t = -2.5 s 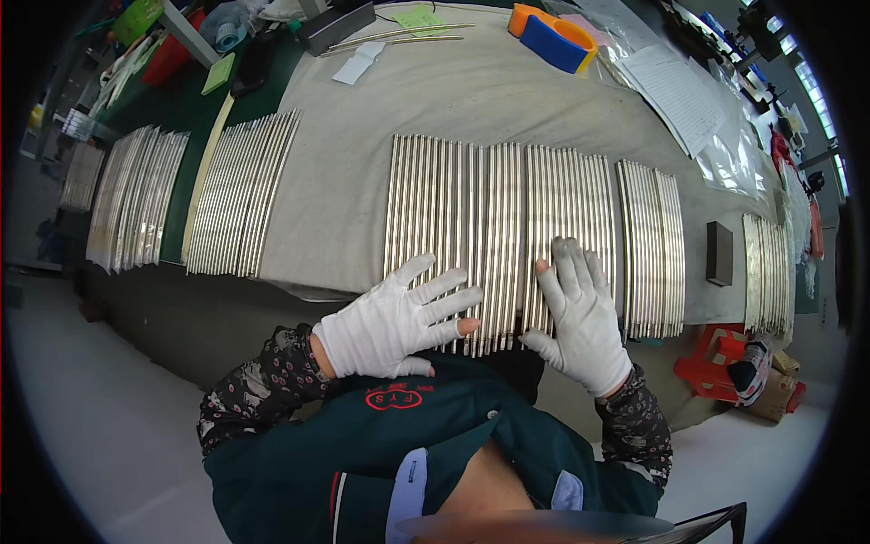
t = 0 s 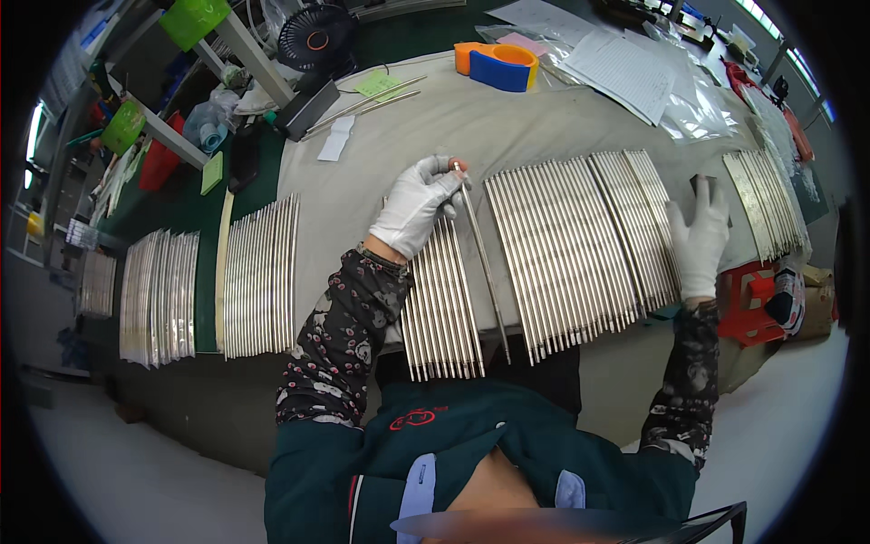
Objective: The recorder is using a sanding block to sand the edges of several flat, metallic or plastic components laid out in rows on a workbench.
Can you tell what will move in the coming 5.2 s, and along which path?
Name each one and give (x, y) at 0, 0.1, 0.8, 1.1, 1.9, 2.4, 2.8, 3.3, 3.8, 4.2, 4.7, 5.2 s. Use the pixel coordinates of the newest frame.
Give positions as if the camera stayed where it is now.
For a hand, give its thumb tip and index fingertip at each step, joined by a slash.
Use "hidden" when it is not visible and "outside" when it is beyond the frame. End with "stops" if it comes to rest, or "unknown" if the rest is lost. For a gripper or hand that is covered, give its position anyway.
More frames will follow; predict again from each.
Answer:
dark brown sanding block: (703, 188) (707, 194) (507, 247) (474, 251) (505, 245) (511, 279) (505, 288) (502, 291) (515, 302) (584, 298) (609, 293) (599, 293)
shiny metal rod: (483, 256) (486, 254) (486, 256) (461, 204) (484, 252) (480, 238) (486, 243) (485, 243) (493, 254) (499, 270) (503, 259) (503, 259)
left hand: (459, 169)/(462, 167) (460, 169)/(463, 169) (452, 169)/(454, 166) (455, 168)/(457, 164) (455, 172)/(455, 168) (453, 169)/(452, 163) (456, 167)/(455, 161) (456, 166)/(455, 160) (454, 161)/(453, 158) (458, 179)/(439, 157) (476, 400)/(488, 324) (482, 413)/(511, 349)
right hand: (666, 218)/(694, 187) (693, 205)/(722, 191) (512, 284)/(525, 220) (484, 287)/(486, 226) (511, 272)/(516, 217) (511, 305)/(515, 256) (511, 314)/(516, 263) (501, 324)/(503, 269) (526, 325)/(527, 273) (590, 323)/(602, 270) (618, 329)/(635, 268) (610, 332)/(624, 272)

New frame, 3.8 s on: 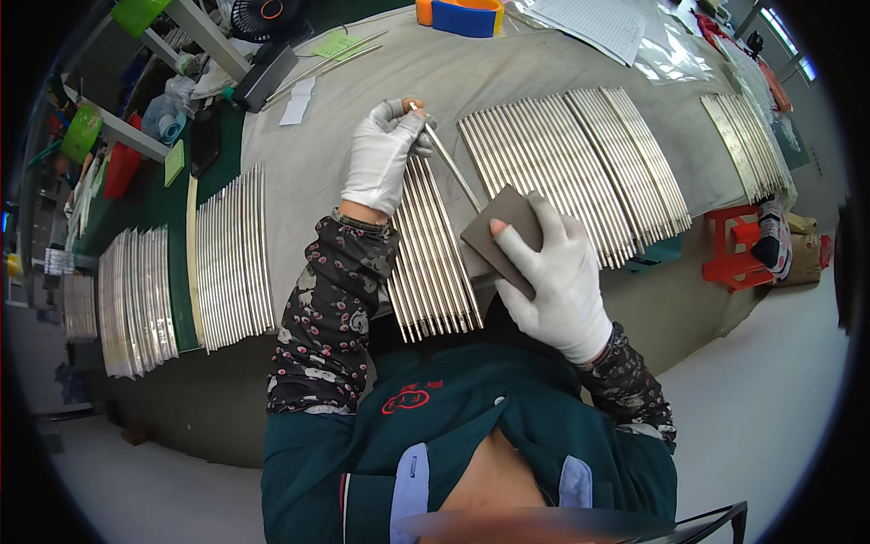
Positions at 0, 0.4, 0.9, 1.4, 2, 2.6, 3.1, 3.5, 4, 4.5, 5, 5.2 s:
dark brown sanding block: (506, 239) (589, 228) (617, 226) (606, 230) (520, 254) (493, 261) (460, 132) (431, 136) (503, 108) (479, 91) (454, 98) (443, 103)
shiny metal rod: (472, 199) (480, 216) (490, 206) stops
shiny metal rod: (453, 234) (453, 234) (453, 234) (453, 234) (453, 234) (453, 234) (453, 234) (453, 234) (453, 234) (453, 234) (445, 212) (446, 216)
small row of metal rods: (421, 245) (421, 245) (415, 233) (421, 235) (414, 238) (414, 238) (414, 238) (414, 238) (414, 241) (390, 256) stops
left hand: (420, 108)/(418, 106) (425, 128)/(403, 108) (474, 359)/(476, 275) (482, 373)/(504, 299) (420, 238)/(423, 188) (415, 146)/(410, 128) (463, 282)/(464, 214) (468, 286)/(469, 215) (470, 301)/(471, 217) (450, 293)/(440, 219) (467, 303)/(462, 233) (464, 309)/(466, 237)
right hand: (517, 271)/(512, 214) (585, 263)/(592, 204) (614, 268)/(625, 201) (606, 272)/(614, 206) (520, 309)/(516, 237) (500, 325)/(491, 243) (464, 162)/(467, 113) (447, 154)/(448, 112) (513, 132)/(511, 90) (499, 120)/(478, 75) (478, 132)/(448, 89) (467, 135)/(434, 98)

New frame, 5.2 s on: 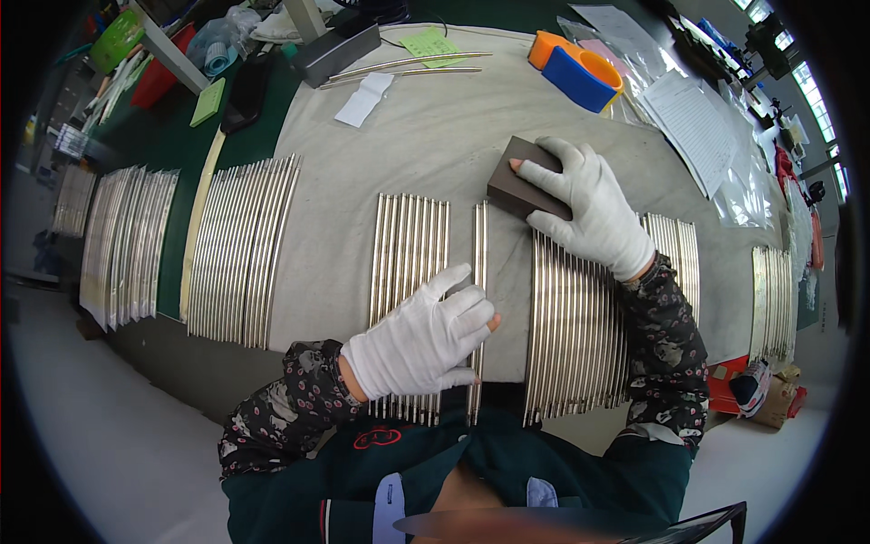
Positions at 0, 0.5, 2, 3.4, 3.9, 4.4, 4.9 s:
dark brown sanding block: (530, 181) (521, 187) (513, 214) (659, 356) (612, 322) (640, 319) (692, 424)
shiny metal rod: (484, 302) (484, 298) (481, 300) (673, 417) (416, 239) (487, 259) (721, 309)
shiny metal rod: (477, 302) (465, 299) (465, 278) (459, 342) stops
left hand: (463, 386)/(492, 321) (456, 389)/(493, 330) (465, 386)/(498, 329) (681, 396)/(675, 336) (472, 275)/(472, 265) (502, 276)/(531, 277) (687, 338)/(689, 344)
right hand: (535, 217)/(520, 163) (529, 225)/(506, 177) (506, 246)/(518, 193) (629, 375)/(682, 339) (594, 348)/(631, 299) (616, 347)/(653, 302) (673, 430)/(707, 419)

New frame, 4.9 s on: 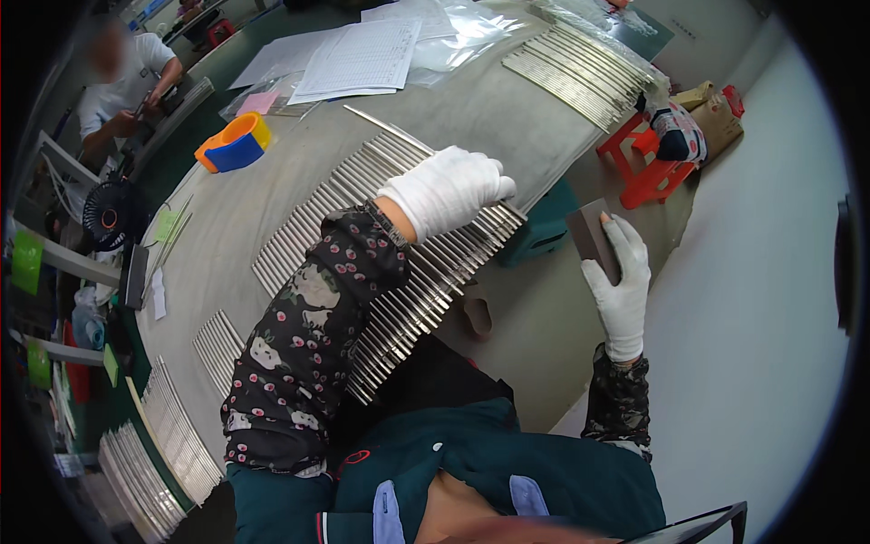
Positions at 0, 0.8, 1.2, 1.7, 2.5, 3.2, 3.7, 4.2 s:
dark brown sanding block: (595, 241) (601, 183) (555, 215) (559, 210) (616, 178) (598, 188) (621, 197) (564, 200)
shiny metal rod: (430, 154) (473, 158) (465, 154) (464, 154) (471, 157) (464, 156) (348, 97) (302, 338)
left hand: (481, 198)/(491, 197) (519, 201)/(521, 195) (518, 202)/(518, 196) (520, 200)/(518, 195) (528, 197)/(520, 196) (521, 197)/(516, 193) (285, 154)/(268, 117) (263, 277)/(270, 285)
right hand: (584, 267)/(605, 220) (600, 206)/(600, 167) (563, 253)/(549, 209) (565, 244)/(553, 204) (604, 211)/(602, 171) (596, 215)/(597, 173) (611, 223)/(627, 172) (563, 229)/(569, 165)

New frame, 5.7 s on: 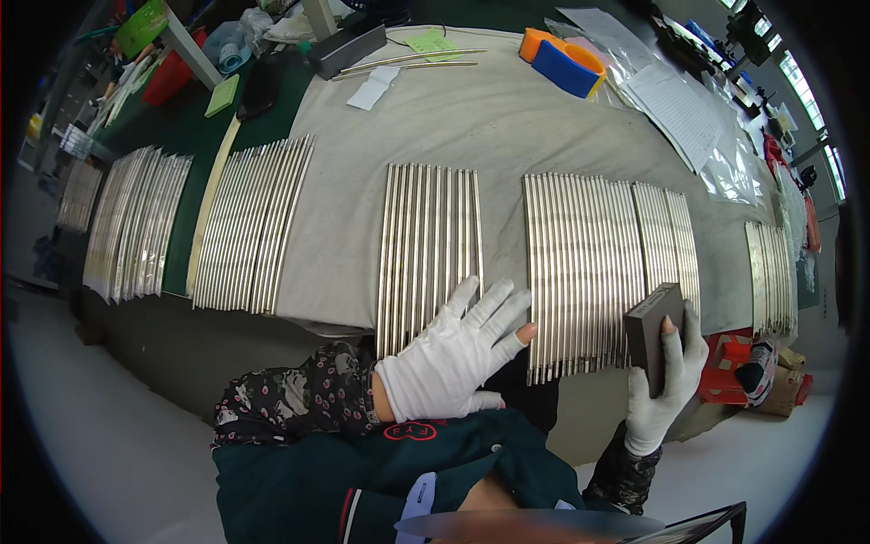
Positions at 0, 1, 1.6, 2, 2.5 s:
dark brown sanding block: (654, 336) (503, 335) (515, 325) (509, 242) (499, 233)
shiny metal rod: (480, 265) (476, 269) (484, 255) (480, 179) (474, 177)
left hand: (497, 404)/(531, 321) (464, 170)/(461, 159) (476, 137)/(477, 141) (487, 150)/(487, 152) (482, 148)/(480, 154)
right hand: (633, 370)/(670, 315) (486, 386)/(499, 321) (502, 363)/(520, 311) (481, 283)/(526, 212) (474, 273)/(501, 205)

